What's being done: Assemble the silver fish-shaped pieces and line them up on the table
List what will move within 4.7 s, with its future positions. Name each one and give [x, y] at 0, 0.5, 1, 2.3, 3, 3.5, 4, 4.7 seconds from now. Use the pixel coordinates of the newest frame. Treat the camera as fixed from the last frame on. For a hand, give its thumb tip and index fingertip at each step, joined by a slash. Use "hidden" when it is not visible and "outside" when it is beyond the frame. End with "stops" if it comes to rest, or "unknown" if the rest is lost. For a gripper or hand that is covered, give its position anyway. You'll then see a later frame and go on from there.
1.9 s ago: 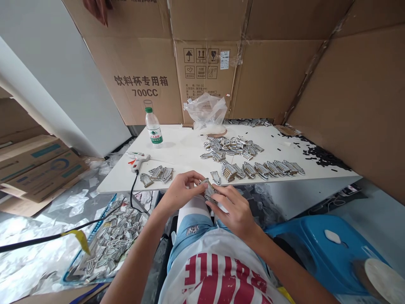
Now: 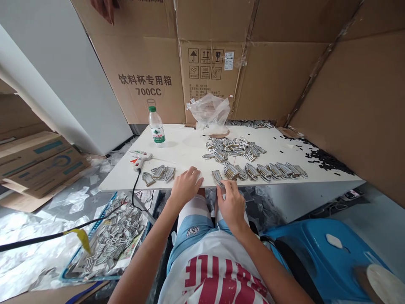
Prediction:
silver fish-shaped piece: [219, 180] [216, 173] stops
silver fish-shaped piece: hidden hidden hidden hidden [227, 189] [229, 188] [225, 188] [217, 183]
left hand: [201, 178]/[201, 175] [201, 178]/[200, 177] [198, 178]/[200, 177] [203, 171]/[202, 174] [226, 185]/[224, 185] [228, 185]/[226, 186] [228, 187]/[223, 177] [224, 182]/[216, 177]
right hand: [221, 186]/[220, 182] [219, 182]/[217, 179] [254, 154]/[254, 155] unknown

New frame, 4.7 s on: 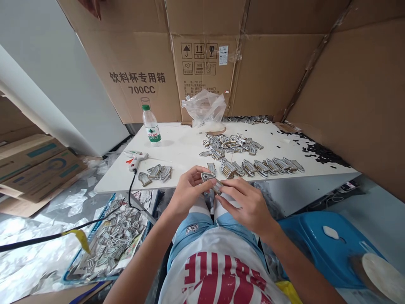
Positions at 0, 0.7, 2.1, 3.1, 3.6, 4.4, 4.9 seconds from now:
silver fish-shaped piece: [212, 182] [250, 172] [247, 172] [247, 172] [247, 171] [228, 175] [209, 178]
left hand: [219, 181]/[211, 175] [202, 167]/[198, 170] [206, 170]/[202, 174] [207, 170]/[202, 175] [206, 170]/[202, 175] [218, 174]/[216, 173] [217, 176]/[210, 174]
right hand: [221, 198]/[216, 194] [246, 172]/[245, 171] [243, 173]/[242, 173] [243, 173]/[242, 175] [246, 173]/[243, 176] [239, 186]/[234, 190] [232, 188]/[229, 186]

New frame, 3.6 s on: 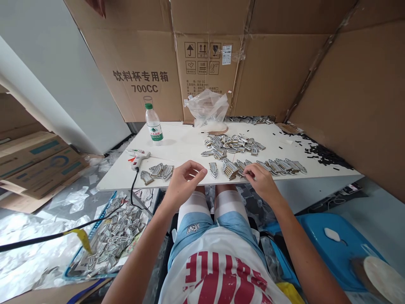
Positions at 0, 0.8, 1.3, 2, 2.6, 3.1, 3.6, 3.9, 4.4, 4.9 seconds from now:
silver fish-shaped piece: [249, 171] [231, 175] [211, 178] [208, 176] [210, 177] [210, 177] [212, 180] [216, 185] [222, 192] [221, 191]
silver fish-shaped piece: hidden hidden [250, 168] [248, 173] [248, 172] [254, 162] [229, 180] [227, 187] [224, 194] [222, 191]
left hand: [209, 170]/[205, 174] [221, 173]/[219, 172] [220, 176]/[213, 173] [215, 175]/[210, 173] [218, 176]/[212, 174] [217, 176]/[214, 174] [222, 180]/[215, 174] [224, 186]/[221, 178] [227, 190]/[225, 183] [226, 188]/[222, 183]
right hand: [248, 173]/[245, 176] [241, 186]/[237, 189] [234, 187]/[232, 185] [240, 175]/[243, 169] [241, 174]/[243, 169] [256, 169]/[258, 162] [236, 184]/[229, 174] [233, 182]/[227, 182] [224, 185]/[222, 186] [225, 182]/[224, 183]

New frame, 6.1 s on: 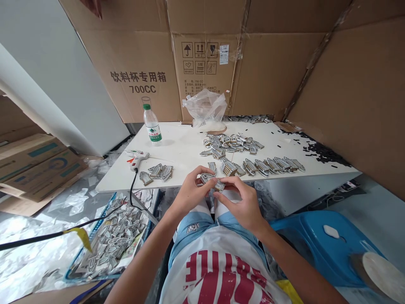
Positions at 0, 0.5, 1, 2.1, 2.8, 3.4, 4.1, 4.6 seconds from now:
silver fish-shaped piece: [212, 181] [213, 181] [215, 180] [243, 164] [244, 167] stops
silver fish-shaped piece: [213, 181] [213, 181] [216, 179] [243, 163] [244, 166] stops
left hand: [219, 178]/[215, 175] [222, 180]/[216, 175] [223, 184]/[217, 173] [214, 174]/[210, 171] stops
right hand: [216, 193]/[220, 183] [220, 190]/[221, 185] [221, 189]/[223, 185] [243, 166]/[244, 164] [244, 169]/[245, 166] [242, 171]/[244, 169] stops

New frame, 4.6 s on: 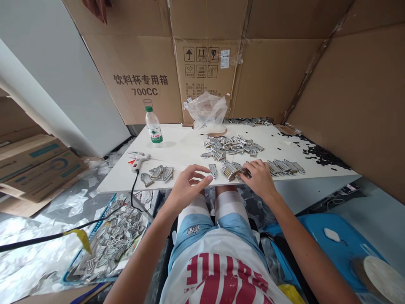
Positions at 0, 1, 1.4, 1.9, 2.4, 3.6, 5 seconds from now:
silver fish-shaped piece: hidden hidden hidden [226, 137] [251, 162] [227, 188] [222, 183]
left hand: [213, 176]/[210, 174] [201, 190]/[203, 180] [196, 185]/[201, 185] [196, 186]/[202, 184] [197, 183]/[200, 186] [203, 176]/[208, 174] [200, 173]/[201, 167]
right hand: [240, 172]/[243, 172] [222, 155]/[224, 155] [220, 156]/[222, 151] [227, 141]/[229, 136] [255, 170]/[257, 162] [224, 182]/[222, 176] [221, 186]/[219, 173]

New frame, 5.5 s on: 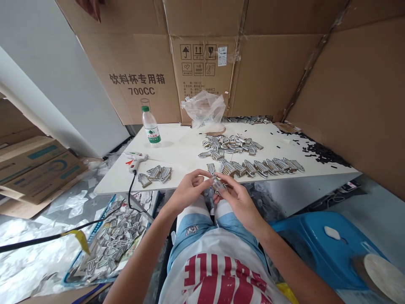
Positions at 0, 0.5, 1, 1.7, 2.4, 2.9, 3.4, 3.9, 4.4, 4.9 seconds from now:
silver fish-shaped piece: [218, 185] [216, 183] [209, 184] [212, 177] [211, 171] stops
silver fish-shaped piece: hidden hidden hidden hidden [215, 157] [215, 157] [212, 156] [210, 156] [218, 193] [220, 197]
right hand: [217, 187]/[214, 173] [215, 192]/[221, 178] [213, 195]/[210, 190] [209, 177]/[209, 175] [212, 175]/[211, 172] [220, 154]/[219, 155] unknown

